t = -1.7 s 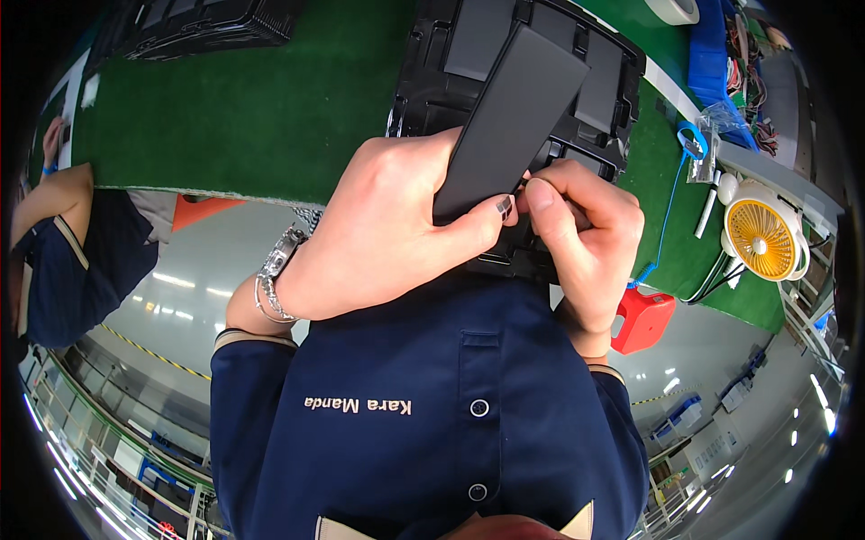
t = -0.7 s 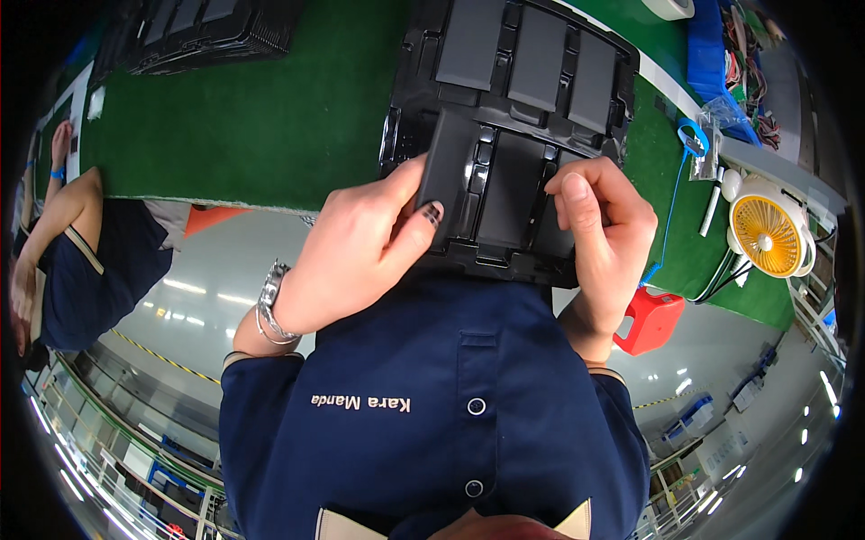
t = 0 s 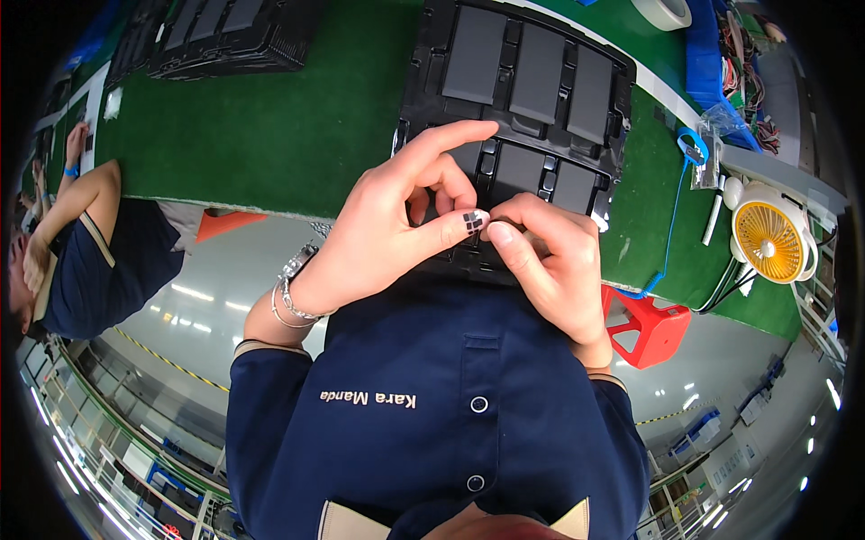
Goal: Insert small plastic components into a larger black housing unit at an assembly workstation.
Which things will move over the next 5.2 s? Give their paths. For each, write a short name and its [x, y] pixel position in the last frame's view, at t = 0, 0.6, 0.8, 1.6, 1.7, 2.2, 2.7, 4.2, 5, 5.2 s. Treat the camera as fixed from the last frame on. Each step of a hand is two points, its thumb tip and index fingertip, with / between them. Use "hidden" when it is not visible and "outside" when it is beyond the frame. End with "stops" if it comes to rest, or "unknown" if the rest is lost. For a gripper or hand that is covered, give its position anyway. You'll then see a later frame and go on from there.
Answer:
flat black battery: [518, 175] [518, 175] [519, 177] [503, 150] [503, 147] [507, 144] [506, 144] [524, 168] stops
left hand: [468, 223]/[485, 130] [485, 225]/[507, 154] [494, 249]/[526, 208] [514, 220]/[525, 198] [512, 216]/[525, 197] [508, 217]/[526, 196] [503, 219]/[522, 198] [498, 230]/[530, 123] [543, 261]/[568, 230] [551, 263]/[572, 234]
right hand: [491, 228]/[496, 228] [521, 233]/[534, 240] [578, 210]/[578, 222] [551, 214]/[550, 223] [544, 209]/[543, 218] [543, 199]/[538, 210] [542, 197]/[534, 208] [517, 228]/[523, 228] [638, 228]/[632, 235] [670, 240]/[654, 247]

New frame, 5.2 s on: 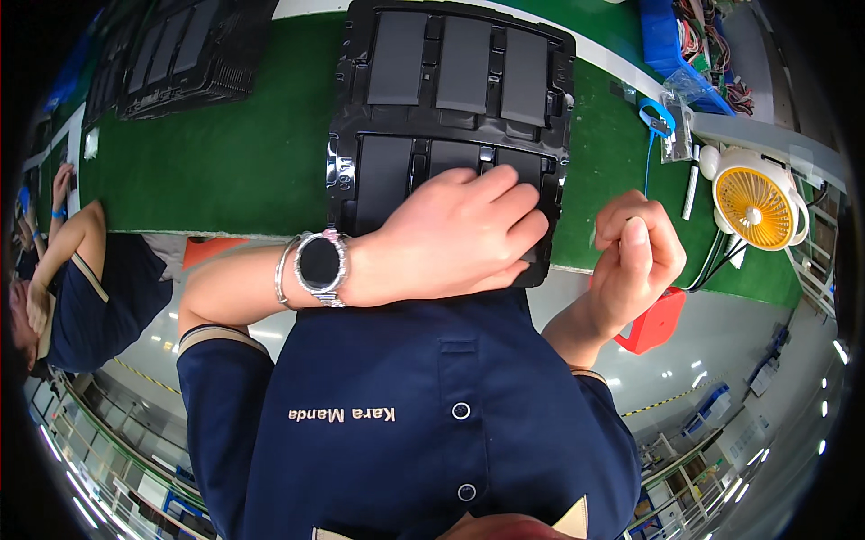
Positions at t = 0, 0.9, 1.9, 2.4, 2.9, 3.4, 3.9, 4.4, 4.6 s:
flat black battery: [520, 175] [430, 140] [449, 147] [452, 149] [456, 152] [433, 144] [424, 134] [414, 139] [416, 141]
small white-handled knife: hidden [478, 197] hidden hidden hidden hidden [624, 152] stops
left hand: [506, 257]/[522, 225] [451, 216]/[471, 195] [451, 218]/[465, 195] unknown
right hand: [624, 217]/[610, 227] [492, 202]/[494, 207] [489, 193]/[490, 204] [490, 196]/[493, 206] [487, 198]/[492, 204] [618, 134]/[609, 139] [481, 188]/[486, 176] [461, 193]/[469, 184] [457, 196]/[468, 185]

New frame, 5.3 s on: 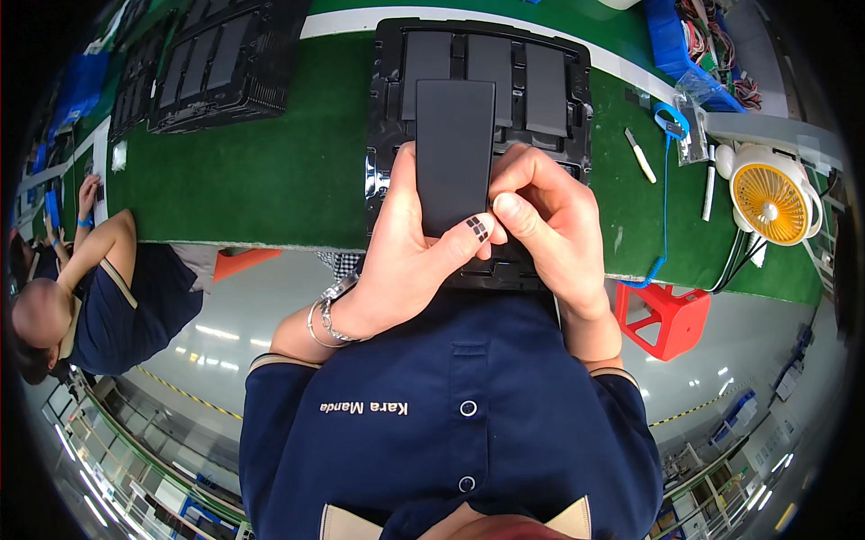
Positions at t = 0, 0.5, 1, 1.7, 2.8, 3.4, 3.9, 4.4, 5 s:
flat black battery: [412, 164] [412, 164] [412, 164] [412, 164] [412, 164] [412, 164] [412, 164] [412, 164] [419, 193]
flat black battery: hidden [484, 171] [484, 171] [470, 203] [453, 155] [458, 156] [457, 156] [498, 219] [488, 207]
flat black battery: [454, 157] [495, 199] [514, 218] [538, 222] stops
left hand: [481, 213]/[454, 138] [487, 205]/[517, 241] [494, 235]/[491, 220] [470, 245]/[461, 157] [482, 214]/[461, 164] [485, 218]/[462, 165] [482, 211]/[463, 159] [493, 222]/[527, 265] [416, 259]/[420, 219]
right hand: [496, 196]/[497, 205] [517, 168]/[517, 156] [534, 189]/[514, 148] [552, 200]/[560, 167] [498, 200]/[496, 202] [502, 194]/[493, 196] [494, 197]/[496, 198] [522, 162]/[539, 178] [514, 171]/[499, 148]

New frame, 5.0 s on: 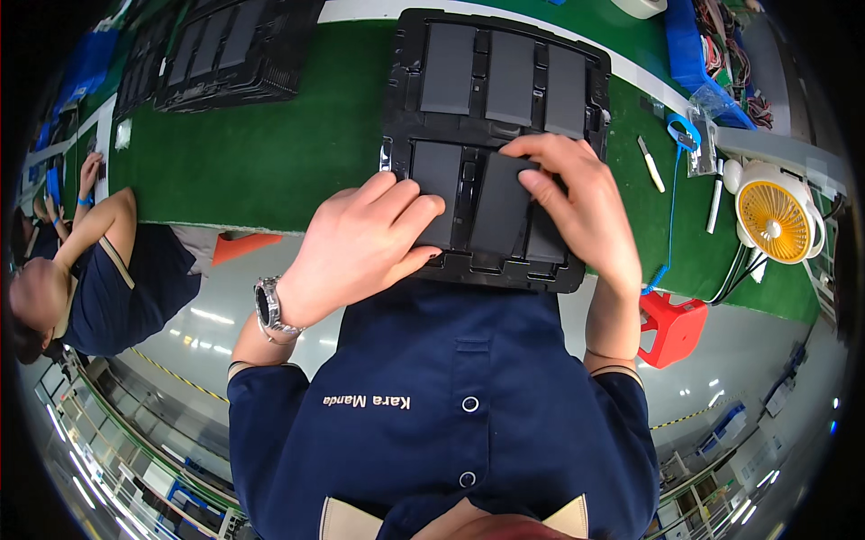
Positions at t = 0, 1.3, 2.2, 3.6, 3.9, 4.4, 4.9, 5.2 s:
flat black battery: [434, 186] [465, 144] [512, 203] [435, 194] stops
flat black battery: [447, 69] [447, 69] [447, 69] [449, 65] [459, 46] [489, 105] [505, 116] [503, 117]
left hand: [425, 253]/[433, 212] [483, 213]/[461, 158] [491, 201]/[534, 260] [439, 99]/[451, 51] [442, 72]/[441, 38] [507, 179]/[492, 115] [506, 189]/[485, 138] [515, 193]/[494, 144]
right hand: [530, 170]/[517, 147] [496, 199]/[502, 196] [536, 154]/[550, 169] [558, 173]/[554, 152] [548, 166]/[541, 154] [533, 177]/[530, 172] [526, 179]/[533, 171] [531, 175]/[526, 177]

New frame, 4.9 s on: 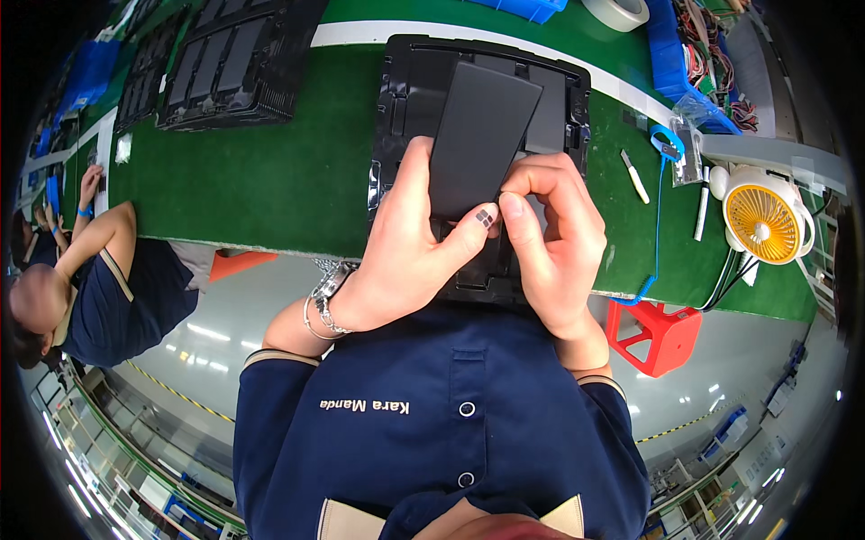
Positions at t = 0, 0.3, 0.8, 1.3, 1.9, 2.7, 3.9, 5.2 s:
flat black battery: [480, 142] [477, 144] [492, 175] [497, 187] [428, 86] stops
flat black battery: [495, 63] [495, 63] [495, 63] [495, 63] [511, 92] [469, 130] [465, 141] [503, 194]
left hand: [486, 209]/[465, 161] [493, 213]/[473, 167] [490, 215]/[501, 195] [461, 192]/[514, 219] [423, 121]/[423, 97] [491, 195]/[472, 143] [487, 205]/[464, 139] [484, 193]/[529, 248]
right hand: [504, 199]/[512, 191] [508, 196]/[505, 197] [544, 178]/[546, 129] [544, 134]/[540, 142] [546, 84]/[563, 89] [507, 180]/[508, 185] [504, 185]/[500, 190] [534, 151]/[545, 169]

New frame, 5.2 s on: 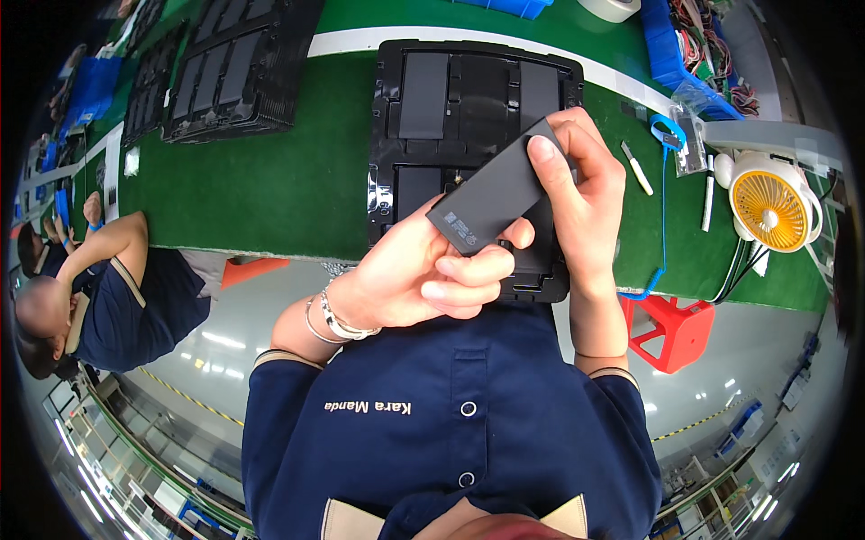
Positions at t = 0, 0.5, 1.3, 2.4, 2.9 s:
flat black battery: [495, 189] [471, 115] [502, 85] stops
flat black battery: [539, 92] [539, 92] [466, 125] [467, 136] [508, 194]
left hand: [477, 189]/[523, 242] [443, 146]/[460, 124] [493, 170]/[485, 125] [499, 196]/[464, 116] [497, 205]/[538, 239]
right hand: [525, 145]/[539, 163] [553, 131]/[561, 79] [541, 165]/[538, 162] [509, 177]/[507, 183] [525, 151]/[532, 150]

